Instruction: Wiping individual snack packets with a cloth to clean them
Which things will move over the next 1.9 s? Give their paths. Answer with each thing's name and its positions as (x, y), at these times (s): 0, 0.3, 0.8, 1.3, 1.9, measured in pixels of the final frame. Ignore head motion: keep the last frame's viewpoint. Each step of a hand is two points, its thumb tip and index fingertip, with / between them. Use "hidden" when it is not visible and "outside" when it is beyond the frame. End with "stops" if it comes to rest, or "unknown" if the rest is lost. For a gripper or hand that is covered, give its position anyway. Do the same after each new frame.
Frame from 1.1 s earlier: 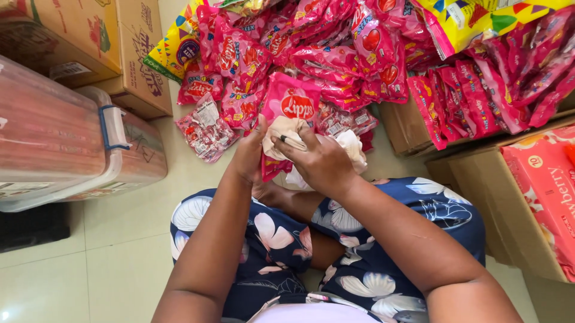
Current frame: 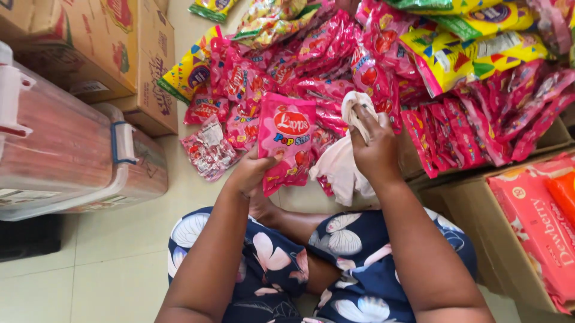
pink Pop Stix candy packet: (286, 142) (282, 138) (291, 157) (279, 150) (283, 157)
white cloth: (346, 157) (345, 158) (318, 181) (322, 169) (311, 161)
left hand: (282, 159)/(280, 150) (274, 159)/(272, 141) (284, 164)/(280, 140) (261, 156)/(259, 139) (265, 149)/(268, 144)
right hand: (350, 129)/(353, 106) (348, 131)/(352, 107) (309, 158)/(308, 135) (318, 146)/(320, 122) (298, 161)/(289, 139)

